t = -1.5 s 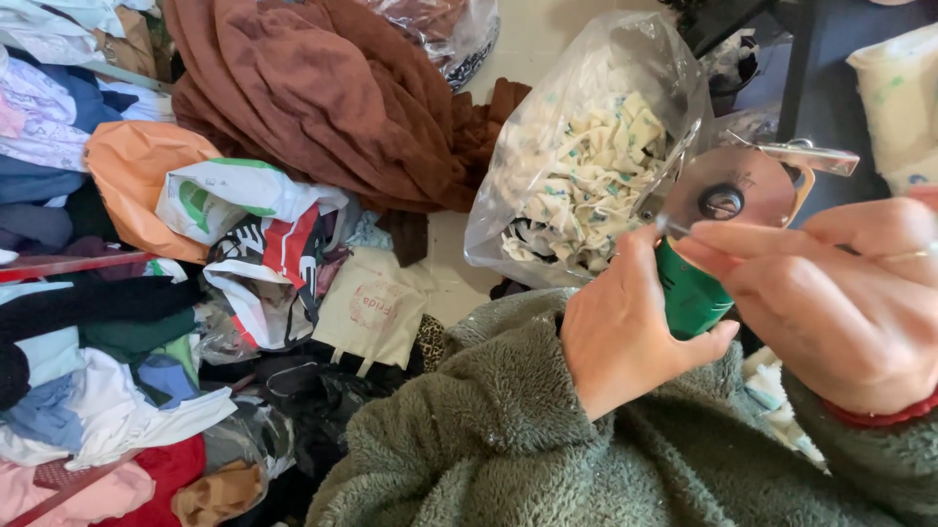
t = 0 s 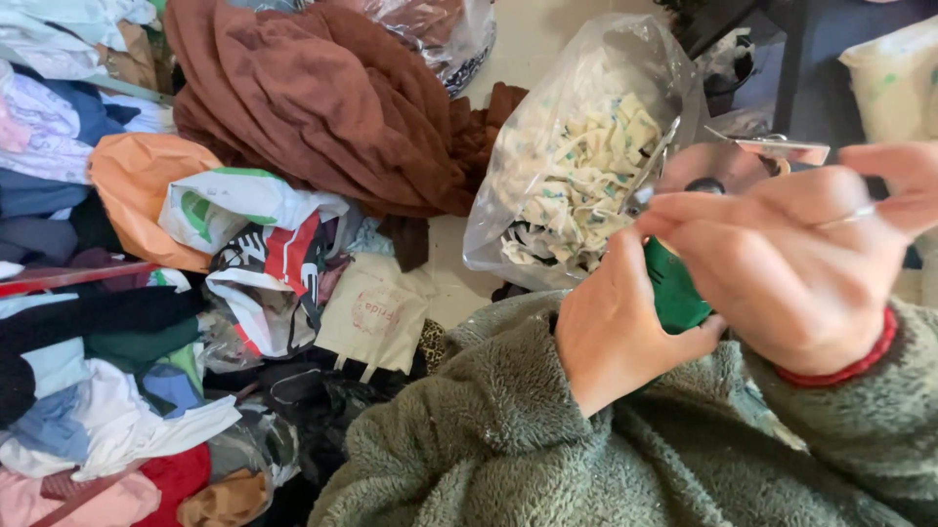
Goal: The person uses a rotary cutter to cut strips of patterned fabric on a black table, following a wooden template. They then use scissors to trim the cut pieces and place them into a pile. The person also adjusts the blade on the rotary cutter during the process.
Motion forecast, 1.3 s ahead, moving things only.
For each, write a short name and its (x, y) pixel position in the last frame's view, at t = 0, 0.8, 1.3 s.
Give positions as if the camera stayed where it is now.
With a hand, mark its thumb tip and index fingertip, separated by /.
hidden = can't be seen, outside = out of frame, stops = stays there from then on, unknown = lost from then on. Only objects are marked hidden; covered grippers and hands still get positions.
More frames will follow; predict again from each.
green electric rotary cutter: (692, 246) (682, 227) (686, 229)
left hand: (725, 328)/(649, 232) (711, 311)/(628, 208) (713, 312)/(631, 210)
right hand: (689, 221)/(686, 223) (834, 196)/(872, 221) (779, 253)/(816, 295)

